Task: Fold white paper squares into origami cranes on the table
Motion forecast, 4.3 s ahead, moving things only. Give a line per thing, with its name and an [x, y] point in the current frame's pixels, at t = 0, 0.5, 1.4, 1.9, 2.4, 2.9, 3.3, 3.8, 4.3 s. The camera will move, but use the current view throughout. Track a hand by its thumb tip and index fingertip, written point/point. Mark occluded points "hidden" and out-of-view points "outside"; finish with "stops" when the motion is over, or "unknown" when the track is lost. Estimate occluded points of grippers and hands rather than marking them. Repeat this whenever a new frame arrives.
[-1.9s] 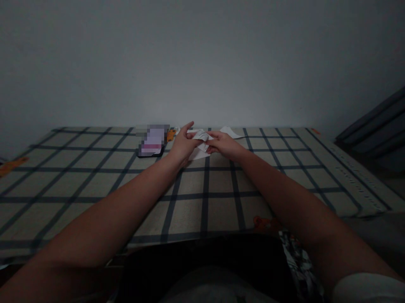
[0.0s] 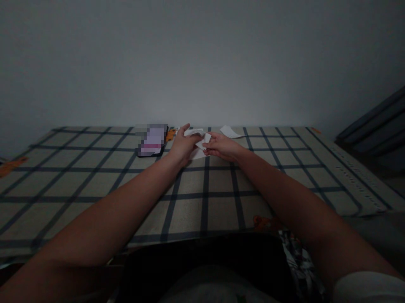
left hand: [202, 136]/[190, 124] [204, 138]/[193, 126] [208, 134]/[208, 132] [208, 135]/[207, 135] [206, 132]/[206, 134] [202, 129]/[203, 134] [206, 137]/[207, 133] [208, 137]/[208, 135] [206, 135]/[206, 136]
right hand: [203, 146]/[199, 137] [203, 143]/[199, 134] [207, 137]/[206, 142] [206, 137]/[208, 144] [206, 137]/[207, 144] [203, 141]/[204, 144] [208, 133]/[209, 135] stops

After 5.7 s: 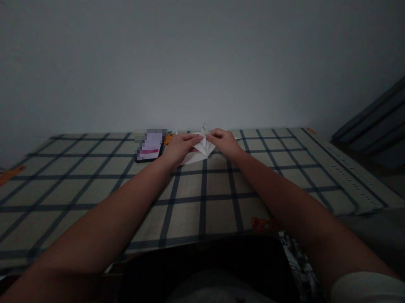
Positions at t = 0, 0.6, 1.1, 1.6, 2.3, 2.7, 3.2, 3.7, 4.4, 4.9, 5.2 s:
left hand: [203, 138]/[204, 138] [204, 140]/[202, 143] [204, 140]/[202, 143] [205, 144]/[202, 147] [207, 142]/[206, 145] [207, 144]/[204, 147] [206, 143]/[204, 146] [206, 144]/[204, 147] [203, 138]/[203, 135] [204, 139]/[201, 129] [205, 141]/[200, 127]

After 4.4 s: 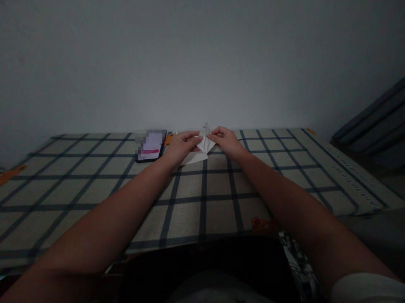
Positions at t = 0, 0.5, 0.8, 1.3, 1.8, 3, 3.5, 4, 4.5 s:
partly folded white origami paper: [206, 141] [207, 141] [206, 141] [206, 139] [207, 138] [203, 144] [199, 140] [199, 137] [200, 133]
left hand: [204, 138]/[203, 135] [204, 139]/[202, 129] [205, 141]/[200, 127] [207, 144]/[201, 128] [209, 148]/[202, 130] [202, 139]/[196, 124] [201, 136]/[193, 122] [199, 133]/[188, 120] [204, 138]/[201, 139]
right hand: [206, 136]/[211, 137] [206, 136]/[208, 139] [206, 135]/[209, 138] [208, 132]/[210, 135] [210, 131]/[211, 133] [205, 138]/[205, 137] [203, 138]/[205, 143] stops

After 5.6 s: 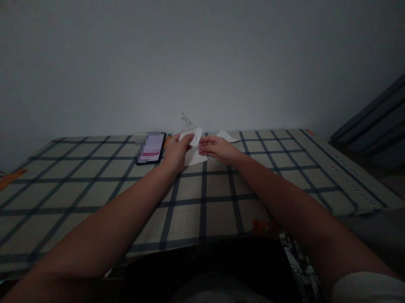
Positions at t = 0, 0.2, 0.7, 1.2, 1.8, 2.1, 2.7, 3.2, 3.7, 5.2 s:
partly folded white origami paper: [192, 133] [200, 142] [202, 142] [197, 136] [199, 146] [201, 142] [203, 143] [203, 143] [203, 141] [208, 141]
left hand: [195, 135]/[193, 137] [201, 144]/[202, 141] [204, 144]/[204, 142] [199, 137]/[197, 136] [200, 143]/[200, 140] [203, 142]/[203, 141] [205, 142]/[205, 144] [204, 144]/[203, 148] [204, 141]/[203, 143] [209, 149]/[205, 154]
right hand: [202, 149]/[200, 144] [205, 139]/[203, 140] [206, 134]/[208, 140] [205, 136]/[207, 127] [204, 147]/[200, 145] [206, 143]/[204, 143] [207, 141]/[207, 141] [206, 140]/[211, 136] [203, 138]/[206, 142] [208, 139]/[211, 144]

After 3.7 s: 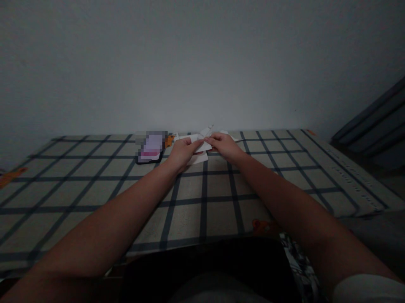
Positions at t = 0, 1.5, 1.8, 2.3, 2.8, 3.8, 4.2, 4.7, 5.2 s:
left hand: [205, 140]/[204, 143] [210, 148]/[206, 154] [209, 150]/[206, 154] [210, 153]/[206, 155] [207, 146]/[204, 149] [205, 148]/[204, 148] [201, 137]/[199, 139] [203, 140]/[201, 140] [206, 142]/[205, 140]

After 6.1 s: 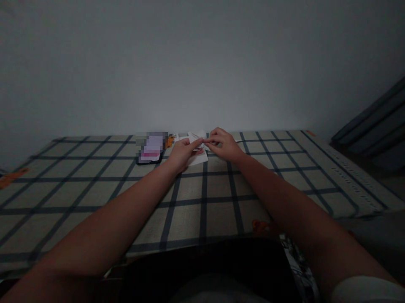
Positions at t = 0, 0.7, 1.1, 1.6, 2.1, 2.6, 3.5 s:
partly folded white origami paper: [199, 141] [203, 143] [204, 145] [204, 146] [205, 147] [205, 145] [200, 137]
left hand: [203, 140]/[202, 142] [207, 147]/[206, 148] [207, 149]/[203, 150] [206, 148]/[201, 152] [207, 150]/[199, 154] [207, 150]/[199, 155] [201, 139]/[197, 146]
right hand: [206, 145]/[204, 144] [205, 141]/[205, 144] [206, 142]/[206, 146] [206, 143]/[206, 145] [208, 137]/[213, 146] [205, 144]/[206, 147] [202, 145]/[202, 146]

